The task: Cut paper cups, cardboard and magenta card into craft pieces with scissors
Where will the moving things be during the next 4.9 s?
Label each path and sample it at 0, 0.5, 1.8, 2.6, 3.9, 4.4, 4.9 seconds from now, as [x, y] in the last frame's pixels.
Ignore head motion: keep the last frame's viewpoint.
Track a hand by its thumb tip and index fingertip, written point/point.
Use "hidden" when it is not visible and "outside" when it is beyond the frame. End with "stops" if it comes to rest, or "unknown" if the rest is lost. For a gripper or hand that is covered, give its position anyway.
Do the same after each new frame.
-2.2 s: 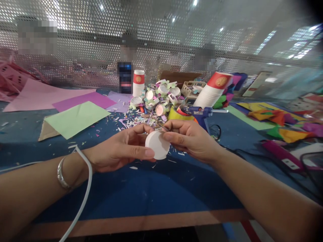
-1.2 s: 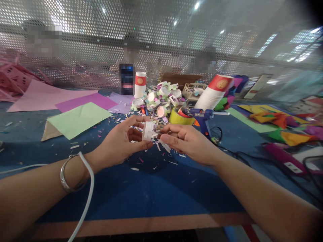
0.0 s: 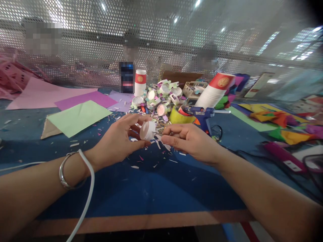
white paper cup base: [148, 130] [147, 130] [147, 129] [146, 128] [151, 152] stops
small metal scissors: [161, 134] [162, 134] [159, 137] [158, 138] [166, 139] [165, 136] [166, 136]
left hand: [150, 143]/[151, 122] [150, 143]/[150, 123] [153, 141]/[143, 128] [150, 140]/[143, 125] [159, 148]/[151, 157] [159, 150]/[155, 151] [159, 151]/[155, 153]
right hand: [160, 138]/[166, 145] [161, 139]/[168, 144] [157, 145]/[163, 147] [157, 144]/[164, 149] [154, 148]/[161, 144] stops

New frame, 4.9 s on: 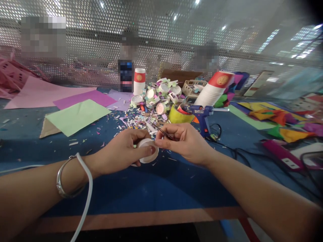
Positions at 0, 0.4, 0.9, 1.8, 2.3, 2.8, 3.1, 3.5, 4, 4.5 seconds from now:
white paper cup base: [148, 151] [147, 153] [149, 154] [149, 146] [149, 146] [148, 150] [147, 150] [146, 148] [146, 142] [146, 143]
small metal scissors: [165, 134] [164, 136] [163, 132] [165, 126] [164, 125] [160, 127] [160, 127] [159, 126] [160, 124] [164, 124]
left hand: [157, 149]/[154, 151] [159, 151]/[155, 154] [160, 152]/[157, 153] [161, 142]/[154, 147] [162, 142]/[153, 148] [163, 148]/[154, 152] [164, 147]/[154, 153] [165, 143]/[152, 149] [160, 135]/[151, 142] [160, 138]/[150, 145]
right hand: [153, 146]/[159, 144] [150, 146]/[157, 145] [153, 145]/[157, 144] [155, 135]/[159, 139] [155, 135]/[159, 137] [152, 135]/[154, 137] [152, 138]/[153, 138] [151, 133]/[155, 137] [153, 132]/[156, 135] [155, 132]/[158, 136]

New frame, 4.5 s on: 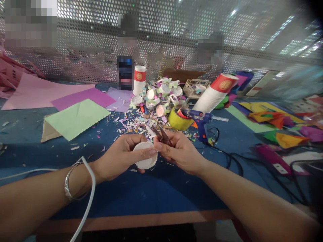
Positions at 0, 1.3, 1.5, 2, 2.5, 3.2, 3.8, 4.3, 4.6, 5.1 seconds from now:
white paper cup base: [145, 155] [143, 142] [144, 144] [146, 150] [145, 152] [145, 154] [144, 157] [145, 156] [147, 165] [147, 157]
small metal scissors: [163, 136] [156, 139] [156, 140] [159, 142] [158, 142] [157, 144] [157, 146] [163, 139] [159, 148] [171, 134]
left hand: [159, 152]/[149, 156] [151, 140]/[147, 143] [152, 142]/[148, 146] [155, 147]/[151, 151] [155, 147]/[149, 154] [158, 150]/[149, 155] [157, 154]/[148, 159] [157, 153]/[152, 159] [161, 159]/[155, 165] [157, 150]/[150, 159]
right hand: [154, 146]/[157, 147] [157, 144]/[157, 146] [157, 146]/[158, 148] [158, 149]/[159, 151] [157, 148]/[159, 150] [157, 149]/[159, 152] [157, 150]/[160, 154] [158, 145]/[164, 148] [152, 155]/[157, 156] [164, 136]/[170, 141]

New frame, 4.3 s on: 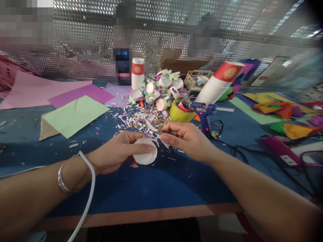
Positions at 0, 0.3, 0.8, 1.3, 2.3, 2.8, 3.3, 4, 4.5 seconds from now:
white paper cup base: [145, 151] [147, 160] [147, 151] [148, 148] [144, 150] [143, 151] [144, 148] [137, 136] [143, 139]
small metal scissors: [164, 133] [160, 142] [172, 127] [169, 132] [163, 141] [161, 144] [162, 140] [161, 135] [161, 136]
left hand: [158, 147]/[152, 154] [161, 154]/[156, 160] [157, 144]/[150, 154] [156, 145]/[152, 149] [156, 148]/[149, 151] [154, 151]/[148, 152] [155, 147]/[150, 150] [146, 136]/[141, 134] [151, 139]/[146, 138]
right hand: [158, 139]/[165, 142] [153, 149]/[158, 150] [164, 130]/[171, 134] [160, 136]/[164, 139] [153, 150]/[158, 149] [152, 152]/[158, 152] [155, 147]/[159, 149] [156, 141]/[159, 139] [155, 145]/[158, 140]

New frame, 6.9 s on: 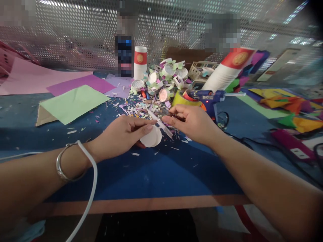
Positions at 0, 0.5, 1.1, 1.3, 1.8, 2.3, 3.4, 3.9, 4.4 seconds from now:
white paper cup base: [149, 136] [144, 136] [143, 130] [144, 130] [146, 128] [147, 130] [144, 132] [149, 132] [155, 136]
white paper cup base: [157, 137] hidden hidden hidden hidden hidden [140, 117] stops
left hand: [155, 128]/[158, 126] [149, 123]/[147, 132] [144, 118]/[142, 127] [145, 120]/[138, 131] [143, 120]/[145, 125] [144, 122]/[146, 125] [154, 163]/[163, 163] [143, 138]/[141, 141] [149, 132]/[148, 135]
right hand: [160, 120]/[172, 122] [165, 122]/[171, 120] [171, 123]/[177, 124] [172, 119]/[177, 119] [156, 135]/[155, 125] [154, 139]/[153, 125] [164, 125]/[166, 123] [168, 124]/[174, 127] [172, 128]/[176, 130]

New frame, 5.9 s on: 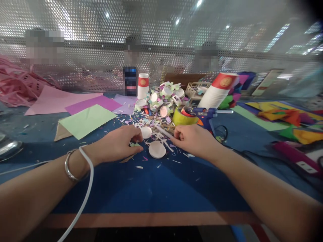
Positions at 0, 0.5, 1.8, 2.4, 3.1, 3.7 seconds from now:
left hand: [142, 148]/[140, 142] [138, 143]/[141, 143] [153, 162]/[144, 164] [161, 174]/[146, 174] [159, 178]/[145, 177] [157, 177]/[145, 177]
right hand: [173, 139]/[179, 140] [172, 139]/[179, 142] [170, 139]/[178, 142] [169, 136]/[176, 141] [168, 137]/[174, 141] [166, 140]/[169, 143]

